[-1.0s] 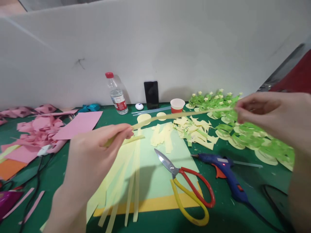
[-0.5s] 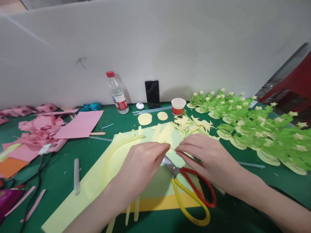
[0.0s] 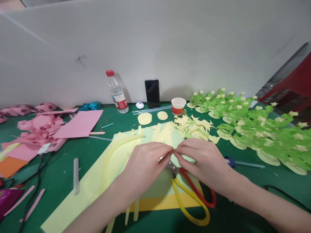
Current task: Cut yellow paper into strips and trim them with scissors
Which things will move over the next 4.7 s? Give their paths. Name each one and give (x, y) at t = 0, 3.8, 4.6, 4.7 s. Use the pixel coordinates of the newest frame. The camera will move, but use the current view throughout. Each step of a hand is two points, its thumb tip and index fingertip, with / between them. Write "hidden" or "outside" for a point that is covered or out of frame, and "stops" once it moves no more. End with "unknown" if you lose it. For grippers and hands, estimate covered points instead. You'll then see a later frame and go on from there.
scissors with red and yellow handles: (181, 181) (179, 178) (202, 167) (199, 172)
long yellow paper strip: (173, 151) (164, 146) (115, 123) (117, 123)
left hand: (169, 154)/(172, 158) (153, 139)/(158, 144) (127, 117)/(126, 119) (129, 117)/(128, 117)
right hand: (176, 150)/(174, 158) (189, 192)/(178, 174) (225, 200)/(186, 177) (229, 216)/(181, 190)

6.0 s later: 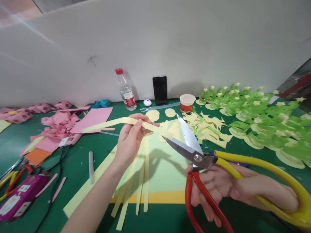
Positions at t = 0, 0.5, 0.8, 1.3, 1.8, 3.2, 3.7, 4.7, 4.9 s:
scissors with red and yellow handles: (208, 167) (210, 168) (210, 168) (205, 169) (204, 173) (207, 181) (208, 180) (210, 182) (205, 181)
long yellow paper strip: (131, 121) (145, 125) (146, 125) (157, 134) (160, 138) (165, 143) (166, 141) (165, 141) (157, 133)
left hand: (144, 118)/(147, 120) (147, 118)/(154, 121) (142, 117)/(153, 121) (168, 135)/(168, 134) (180, 149)/(178, 147) (189, 165)/(187, 159) (175, 144)/(176, 143) (179, 152)/(178, 151) (165, 134)/(162, 137)
right hand: (224, 193)/(196, 190) (232, 204)/(201, 201) (229, 200)/(202, 207) (205, 186)/(197, 208) (201, 189)/(185, 200) (212, 204)/(188, 186) (213, 211)/(197, 206) (210, 199)/(198, 205) (216, 215)/(196, 203)

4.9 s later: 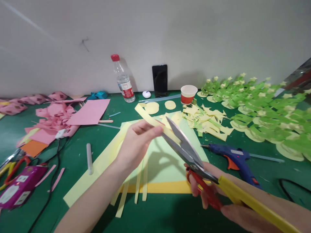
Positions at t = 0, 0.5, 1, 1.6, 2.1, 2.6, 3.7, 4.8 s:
scissors with red and yellow handles: (204, 173) (193, 164) (191, 172) stops
long yellow paper strip: (155, 124) (153, 122) (171, 134) (181, 136) (163, 157) (167, 156) (207, 164) (201, 165)
left hand: (164, 125)/(161, 128) (159, 121)/(156, 123) (171, 131)/(168, 136) (177, 145)/(180, 139) (172, 134)/(187, 146) (185, 139)/(186, 148) outside (190, 138)/(183, 162)
right hand: (215, 206)/(194, 195) (195, 168)/(191, 155) (189, 141)/(190, 156) (194, 132)/(212, 148) (193, 107)/(208, 129) (180, 143)/(181, 137) (200, 111)/(209, 120) (199, 139)/(214, 157)

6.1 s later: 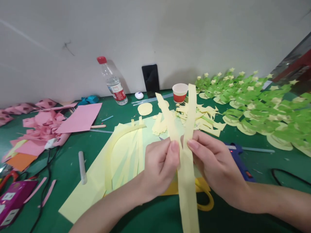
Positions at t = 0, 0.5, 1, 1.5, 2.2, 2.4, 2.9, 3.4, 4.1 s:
long yellow paper strip: (186, 165) (189, 165) (180, 162) (183, 155) (186, 169) (187, 169) (190, 169) (187, 162) (190, 162)
left hand: (178, 141)/(172, 167) (180, 142)/(172, 170) (172, 134)/(165, 160) (171, 136)/(173, 161) (179, 141)/(171, 168) (173, 137)/(173, 164) (179, 141)/(171, 164) (176, 138)/(171, 162) (179, 138)/(170, 160)
right hand: (182, 140)/(195, 159) (183, 143)/(198, 159) (181, 141)/(193, 156) (187, 137)/(195, 155) (181, 142)/(195, 159) (183, 140)/(194, 158) (181, 141)/(197, 156) (181, 141)/(190, 154) (182, 140)/(195, 154)

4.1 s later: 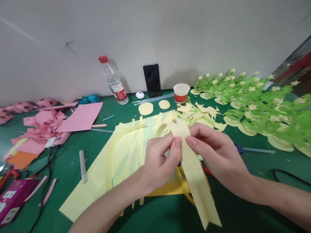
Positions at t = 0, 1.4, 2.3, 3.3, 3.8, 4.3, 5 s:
long yellow paper strip: (191, 162) (183, 146) (181, 138) (176, 130) (178, 124) (165, 131) (139, 157)
left hand: (180, 138)/(172, 160) (181, 139)/(173, 160) (175, 136)/(175, 158) (172, 132)/(174, 151) (176, 132)/(178, 153) (151, 103)/(167, 110) unknown
right hand: (184, 140)/(197, 154) (182, 138)/(200, 154) (185, 137)/(197, 156) (175, 143)/(189, 152) (185, 130)/(187, 141) (174, 151)/(182, 157) (143, 184)/(148, 186)

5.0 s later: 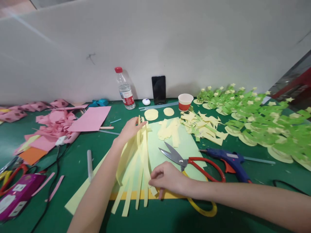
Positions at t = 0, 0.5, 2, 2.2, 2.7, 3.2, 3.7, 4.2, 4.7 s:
long yellow paper strip: (145, 159) (144, 158) (149, 174) stops
wide curved yellow paper strip: (122, 152) (120, 155) (167, 142) (169, 151) (185, 138) (189, 140) (173, 164) (174, 170) (179, 176)
right hand: (148, 185)/(152, 188) (148, 187)/(151, 188) (185, 110)/(186, 116) (183, 122)/(185, 127) (189, 133)/(189, 137) (190, 136)/(196, 145) (192, 139)/(195, 146) (193, 142)/(197, 150) (190, 143)/(194, 149)

